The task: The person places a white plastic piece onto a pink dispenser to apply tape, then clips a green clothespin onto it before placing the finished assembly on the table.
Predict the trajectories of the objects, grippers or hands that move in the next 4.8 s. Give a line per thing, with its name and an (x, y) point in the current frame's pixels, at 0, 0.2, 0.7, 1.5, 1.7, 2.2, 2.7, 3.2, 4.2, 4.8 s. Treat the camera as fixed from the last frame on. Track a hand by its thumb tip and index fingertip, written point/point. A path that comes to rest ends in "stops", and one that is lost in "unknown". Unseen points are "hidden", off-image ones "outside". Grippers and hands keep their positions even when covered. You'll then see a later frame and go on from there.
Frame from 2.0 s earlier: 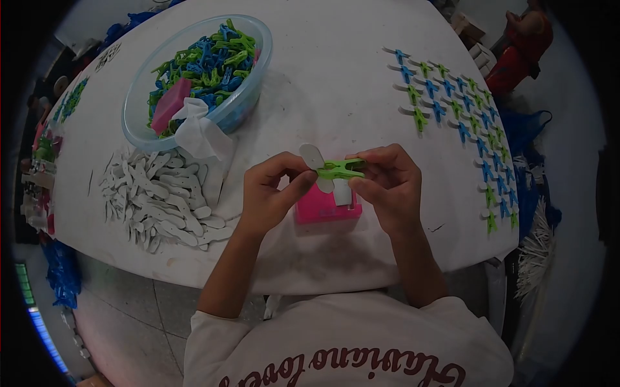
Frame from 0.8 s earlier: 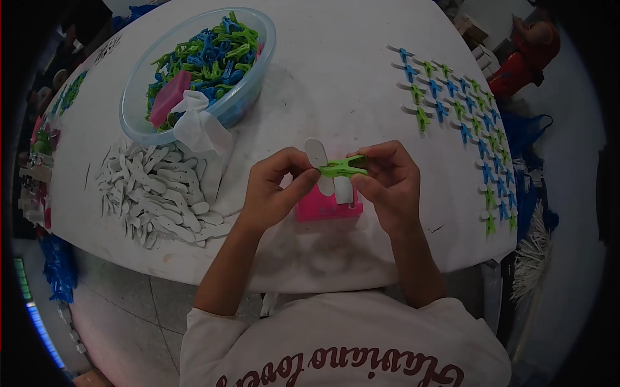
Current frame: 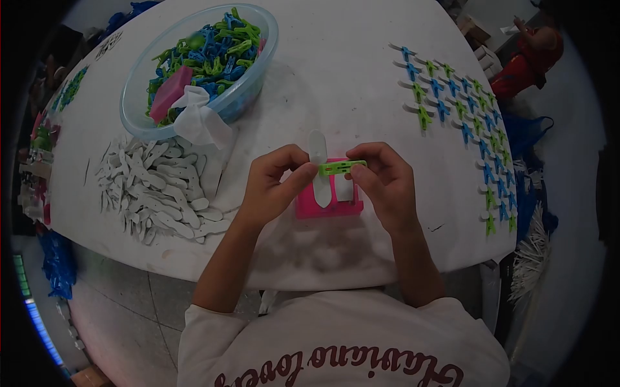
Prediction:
green clothespin: (341, 167) (341, 171) (337, 176) (346, 185) (345, 186) (345, 187) (349, 187) (393, 141) (367, 176) (360, 180)
flat white plastic piece: (320, 168) (320, 171) (330, 173) (338, 185) (336, 186) (334, 184) (330, 178) (384, 131) (350, 172) (340, 179)
left hand: (312, 169)/(308, 173) (314, 175)/(307, 176) (313, 179)/(313, 173) (320, 188)/(316, 177) (319, 187)/(315, 174) (319, 186)/(315, 175) (318, 182)/(315, 174) (308, 170)/(307, 163) (301, 169)/(299, 161) (298, 169)/(297, 160)
right hand: (351, 169)/(349, 153) (352, 174)/(349, 157) (351, 183)/(346, 168) (336, 187)/(345, 181) (335, 188)/(343, 181) (335, 188)/(344, 183) (337, 191)/(342, 175) (386, 143)/(383, 138) (355, 178)/(357, 166) (351, 184)/(346, 172)

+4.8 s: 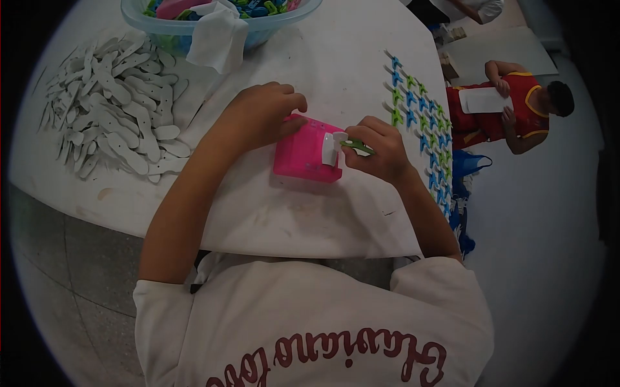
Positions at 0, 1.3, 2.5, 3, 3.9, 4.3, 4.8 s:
green clothespin: (357, 147) (362, 155) (403, 130) (385, 139) (395, 141) (417, 133) (411, 134)
flat white plastic piece: (338, 141) (344, 150) (389, 118) (377, 126) (393, 129) (421, 127) (406, 136)
right hand: (346, 149)/(348, 137) (359, 158)/(361, 151) (382, 128)/(387, 130) (376, 134)/(377, 136) (384, 133)/(386, 136) (425, 133)/(410, 121) (403, 134)/(418, 122)

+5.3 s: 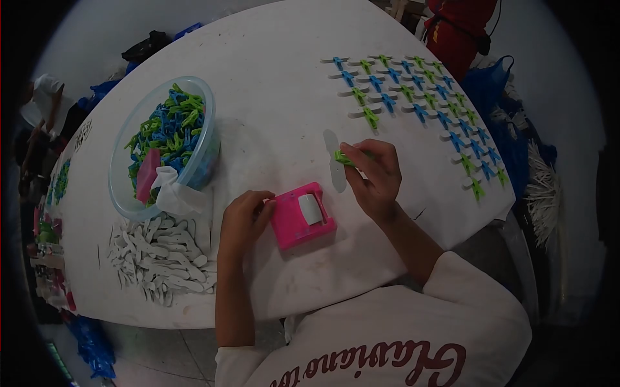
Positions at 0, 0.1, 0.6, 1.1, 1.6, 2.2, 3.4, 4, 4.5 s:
green clothespin: (346, 160) (348, 159) (346, 136) (335, 145) (416, 106) (409, 128) (405, 129) stops
flat white plastic piece: (335, 160) (343, 166) (343, 131) (323, 141) (407, 97) (400, 125) (398, 124) stops
right hand: (339, 162)/(341, 145) (338, 163)/(340, 144) (346, 139)/(341, 137) (334, 149)/(333, 143) (409, 111)/(413, 107) (403, 124)/(407, 131) (400, 135)/(409, 136) stops

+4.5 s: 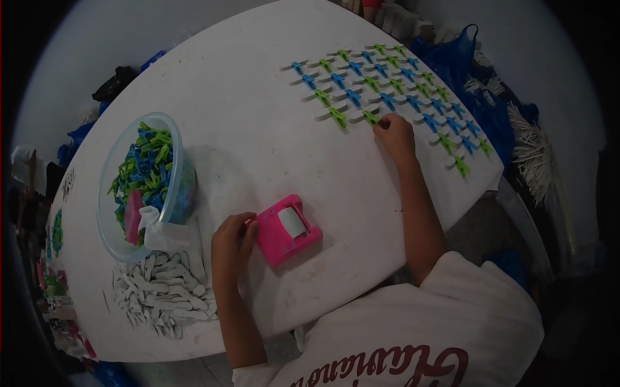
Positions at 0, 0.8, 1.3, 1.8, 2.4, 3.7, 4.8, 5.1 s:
left hand: (253, 223)/(252, 216) (253, 224)/(251, 217) (253, 224)/(251, 217) (253, 224)/(251, 216) (253, 224)/(252, 216) (179, 242)/(172, 239) (173, 261)/(153, 256) (164, 263)/(147, 265)

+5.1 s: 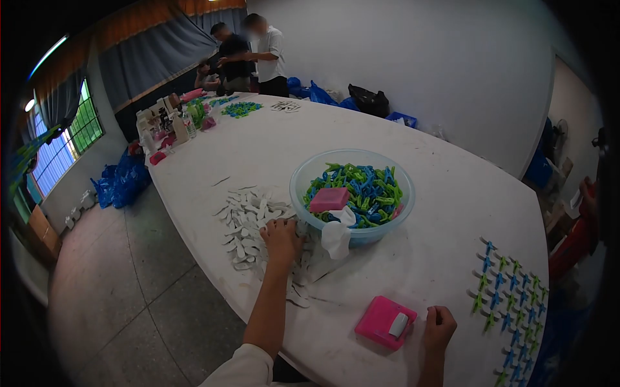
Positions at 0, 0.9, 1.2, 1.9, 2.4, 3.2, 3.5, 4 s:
flat white plastic piece: hidden hidden hidden hidden (322, 256) (394, 301) (403, 315) (406, 311)
left hand: (303, 239)/(294, 225) (307, 239)/(300, 227) (306, 239)/(299, 227) (313, 257)/(312, 239) (323, 253)/(326, 248) (386, 301)/(390, 293) (390, 312)/(396, 307) (396, 308)/(403, 293)
right hand: (432, 309)/(431, 311) (426, 308)/(423, 311) (430, 308)/(427, 311) (430, 308)/(429, 310) (431, 306)/(429, 308) (422, 322)/(427, 313) (414, 327)/(418, 325) (416, 327)/(420, 326)

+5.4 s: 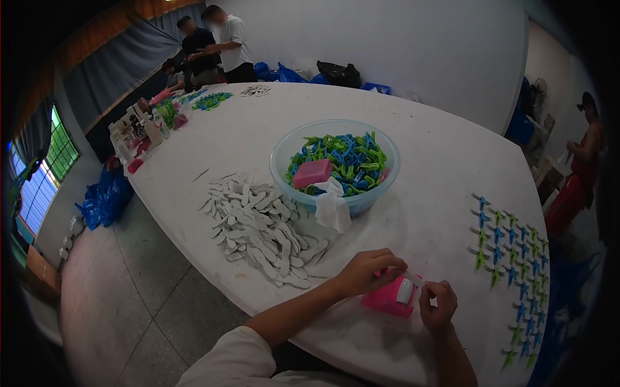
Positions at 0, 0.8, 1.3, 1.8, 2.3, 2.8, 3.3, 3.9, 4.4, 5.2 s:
flat white plastic piece: (412, 278) (409, 276) (399, 257) (382, 242) (378, 240) (379, 242) (380, 244) (381, 244) stops
left hand: (397, 274)/(404, 267) (396, 276)/(403, 266) (389, 258)/(392, 250) (377, 240)/(376, 231) (369, 239)/(371, 230) (371, 241)/(373, 232) (374, 240)/(374, 232) (375, 242)/(376, 235) unknown

